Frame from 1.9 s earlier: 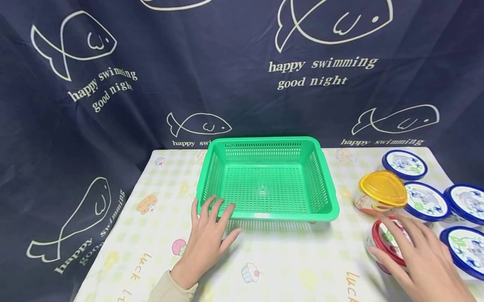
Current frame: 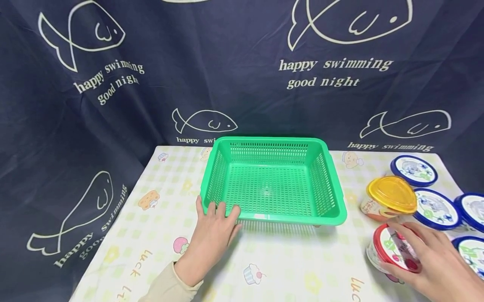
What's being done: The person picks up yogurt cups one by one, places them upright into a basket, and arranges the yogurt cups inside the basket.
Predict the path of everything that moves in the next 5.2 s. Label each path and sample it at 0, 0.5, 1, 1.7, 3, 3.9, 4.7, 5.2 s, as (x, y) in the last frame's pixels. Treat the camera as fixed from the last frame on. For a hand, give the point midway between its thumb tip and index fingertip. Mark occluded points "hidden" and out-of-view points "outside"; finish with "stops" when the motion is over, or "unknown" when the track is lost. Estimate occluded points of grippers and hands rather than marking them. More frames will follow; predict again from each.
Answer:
yogurt cup with red lid: (392, 250) (394, 239) (401, 215) (379, 198) (335, 165) (313, 157) (307, 155) (305, 157)
right hand: (391, 248) (393, 241) (396, 214) (374, 198) (335, 168) (314, 158) (308, 154) (304, 156)

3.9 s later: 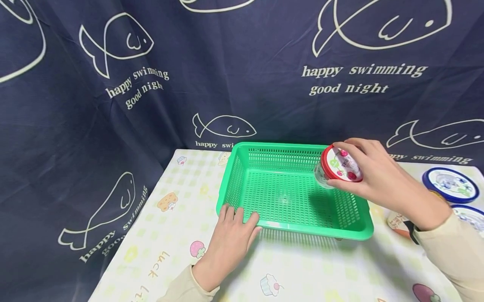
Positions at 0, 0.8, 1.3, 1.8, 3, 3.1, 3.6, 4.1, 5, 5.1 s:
yogurt cup with red lid: (338, 167) (331, 165) (328, 166) (326, 168) (320, 173) stops
right hand: (338, 168) (331, 163) (326, 165) (324, 166) (316, 171) (316, 172) (317, 174) (327, 178) (348, 181) (352, 182)

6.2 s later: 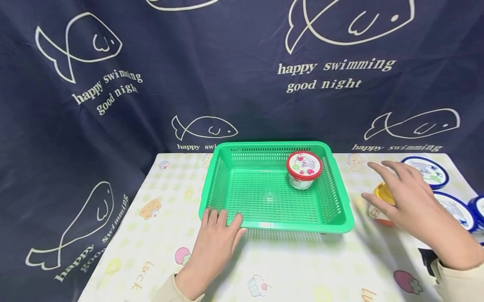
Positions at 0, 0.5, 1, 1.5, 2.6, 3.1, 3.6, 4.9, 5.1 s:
yogurt cup with yellow lid: (389, 203) (389, 203) (389, 203) (395, 204) (391, 203) (390, 201) (395, 189) (341, 181) (315, 185)
right hand: (373, 179) (386, 176) (388, 184) (388, 191) (386, 193) (387, 192) (394, 182) (368, 179) (349, 183)

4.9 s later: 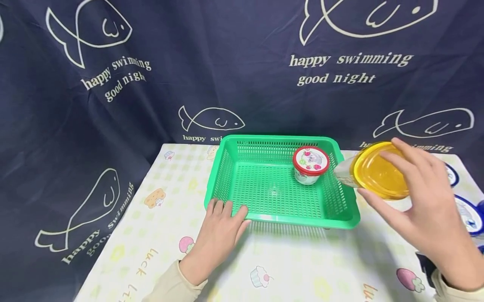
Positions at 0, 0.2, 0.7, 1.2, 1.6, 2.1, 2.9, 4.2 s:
yogurt cup with yellow lid: (375, 171) (357, 174) (322, 184) (319, 190) (319, 191) (315, 192) (317, 193) (319, 195)
right hand: (380, 175) (361, 179) (324, 187) (317, 190) (316, 188) (312, 189) (321, 191) (374, 170)

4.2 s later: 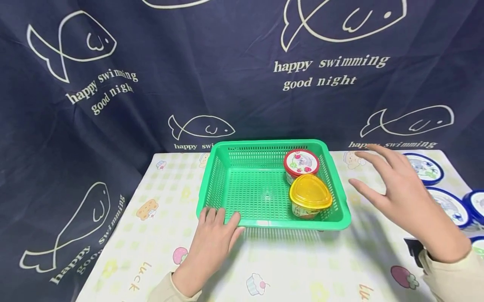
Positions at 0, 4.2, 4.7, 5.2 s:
yogurt cup with blue lid: (444, 211) (424, 208) (414, 206) (411, 204)
right hand: (360, 168) (426, 197) (414, 196) (408, 195)

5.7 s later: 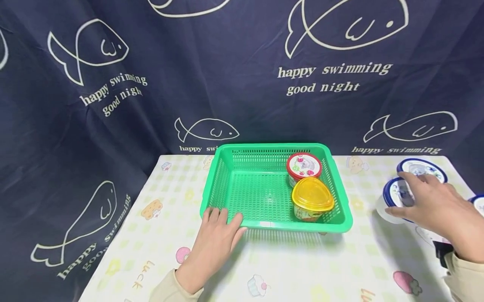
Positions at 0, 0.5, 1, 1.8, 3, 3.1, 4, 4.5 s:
yogurt cup with blue lid: (403, 200) (385, 184) (373, 174) (353, 157) (302, 145) (297, 147) (272, 153) (269, 158)
right hand: (401, 192) (385, 178) (375, 168) (353, 152) (301, 142) (296, 143) (272, 150) (266, 156)

